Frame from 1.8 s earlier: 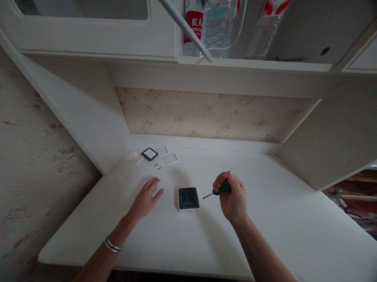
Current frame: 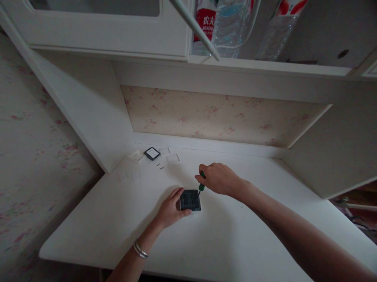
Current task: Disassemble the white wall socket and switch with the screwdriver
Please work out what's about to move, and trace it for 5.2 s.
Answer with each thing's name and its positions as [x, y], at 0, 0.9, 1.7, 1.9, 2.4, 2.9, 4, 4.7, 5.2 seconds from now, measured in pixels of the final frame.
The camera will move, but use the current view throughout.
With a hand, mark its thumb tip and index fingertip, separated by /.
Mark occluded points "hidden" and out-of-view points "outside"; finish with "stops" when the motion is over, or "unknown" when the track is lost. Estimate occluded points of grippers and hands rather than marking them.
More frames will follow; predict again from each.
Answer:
right hand: [198, 175]/[203, 176] [197, 184]/[196, 177] [199, 186]/[192, 180] [199, 176]/[195, 176] [203, 187]/[192, 176] [198, 180]/[199, 181] [199, 177]/[195, 179] [199, 180]/[197, 181] [206, 188]/[192, 182]

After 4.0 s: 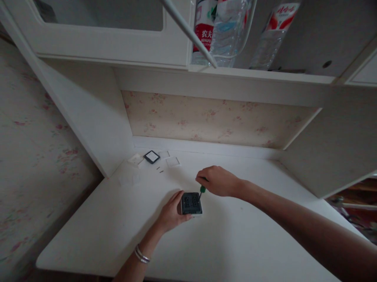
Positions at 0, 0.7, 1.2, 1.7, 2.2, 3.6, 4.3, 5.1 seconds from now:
green-handled screwdriver: [203, 189] [203, 190] [204, 189] [195, 191] [193, 193] [192, 193] [194, 190] [187, 191]
right hand: [200, 179]/[196, 181] [200, 182]/[198, 183] [207, 190]/[194, 184] [197, 185]/[195, 188] [194, 189]/[191, 191] [197, 191]/[191, 189] [195, 180]/[198, 186] [186, 181]/[182, 179]

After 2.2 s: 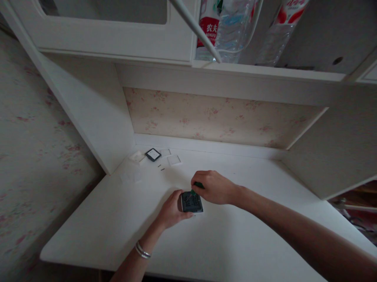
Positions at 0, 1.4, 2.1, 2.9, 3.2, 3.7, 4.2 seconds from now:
green-handled screwdriver: [194, 191] [194, 191] [196, 188] [189, 189] [190, 186] [191, 189] [189, 185]
right hand: [196, 187]/[193, 189] [198, 189]/[193, 187] [197, 178]/[199, 184] [187, 179]/[183, 177] [186, 183]/[183, 177] [191, 180]/[185, 176] [188, 187]/[179, 182]

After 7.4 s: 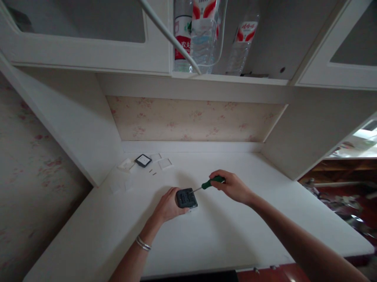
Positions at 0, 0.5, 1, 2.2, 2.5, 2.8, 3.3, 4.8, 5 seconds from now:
green-handled screwdriver: [207, 184] [206, 185] [206, 186] [204, 189] [200, 184] [197, 180] stops
right hand: [213, 181]/[210, 179] [212, 181]/[207, 181] [211, 181]/[207, 181] [216, 190]/[207, 195] [197, 177]/[198, 178] [198, 181]/[191, 178] [196, 170]/[197, 173] stops

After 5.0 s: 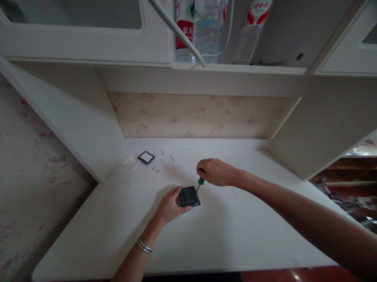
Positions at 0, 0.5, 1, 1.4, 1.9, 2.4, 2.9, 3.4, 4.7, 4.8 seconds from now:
green-handled screwdriver: [201, 181] [200, 181] [199, 179] [199, 182] [198, 179] [199, 180] [207, 167] [207, 206] hidden hidden
left hand: [189, 208]/[184, 187] [188, 207]/[184, 186] [189, 208]/[185, 186] [188, 207]/[185, 185] [189, 207]/[185, 186] [189, 205]/[185, 186] [186, 202]/[179, 183] [190, 205]/[182, 185] [184, 193]/[186, 189] [183, 193]/[184, 189]
right hand: [199, 171]/[200, 175] [201, 181]/[196, 179] [198, 180]/[197, 176] [197, 179]/[197, 176] [200, 179]/[193, 175] [200, 177]/[197, 174] [213, 169]/[212, 165] [212, 213]/[209, 207] [201, 192]/[200, 185] [200, 193]/[198, 186]

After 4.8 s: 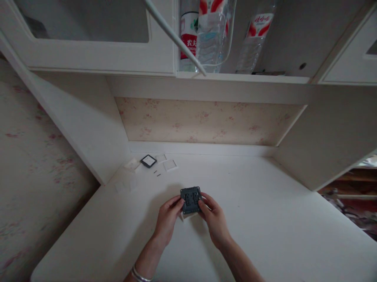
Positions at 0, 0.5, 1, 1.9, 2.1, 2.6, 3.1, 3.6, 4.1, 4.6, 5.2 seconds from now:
dark square socket module: [191, 200] [190, 203] [191, 203] [202, 196] [199, 193] [181, 188] [167, 192] [164, 190] [180, 159] [178, 154] [178, 154]
white socket back box: [188, 216] [188, 216] [188, 216] [188, 216] [188, 216] [188, 216] [188, 216] [188, 216] [188, 216] [188, 216] [189, 200]
small dark screw: hidden hidden hidden hidden hidden [188, 188] [176, 172] stops
left hand: [183, 199]/[185, 195] [183, 205]/[184, 199] [186, 206]/[187, 205] [177, 172]/[177, 168] [179, 173]/[179, 173] [182, 192]/[181, 192] [166, 195]/[167, 198] [163, 192]/[165, 196] [169, 192]/[170, 192] [174, 196]/[176, 199] [172, 196]/[174, 200]
right hand: [201, 200]/[199, 193] [198, 203]/[197, 198] [199, 204]/[198, 201] [210, 196]/[208, 197] [207, 193]/[205, 194] [190, 185]/[186, 184] [186, 176]/[183, 177] [175, 176]/[174, 179] [182, 160]/[182, 164] [181, 161]/[182, 161] [186, 187]/[185, 187]

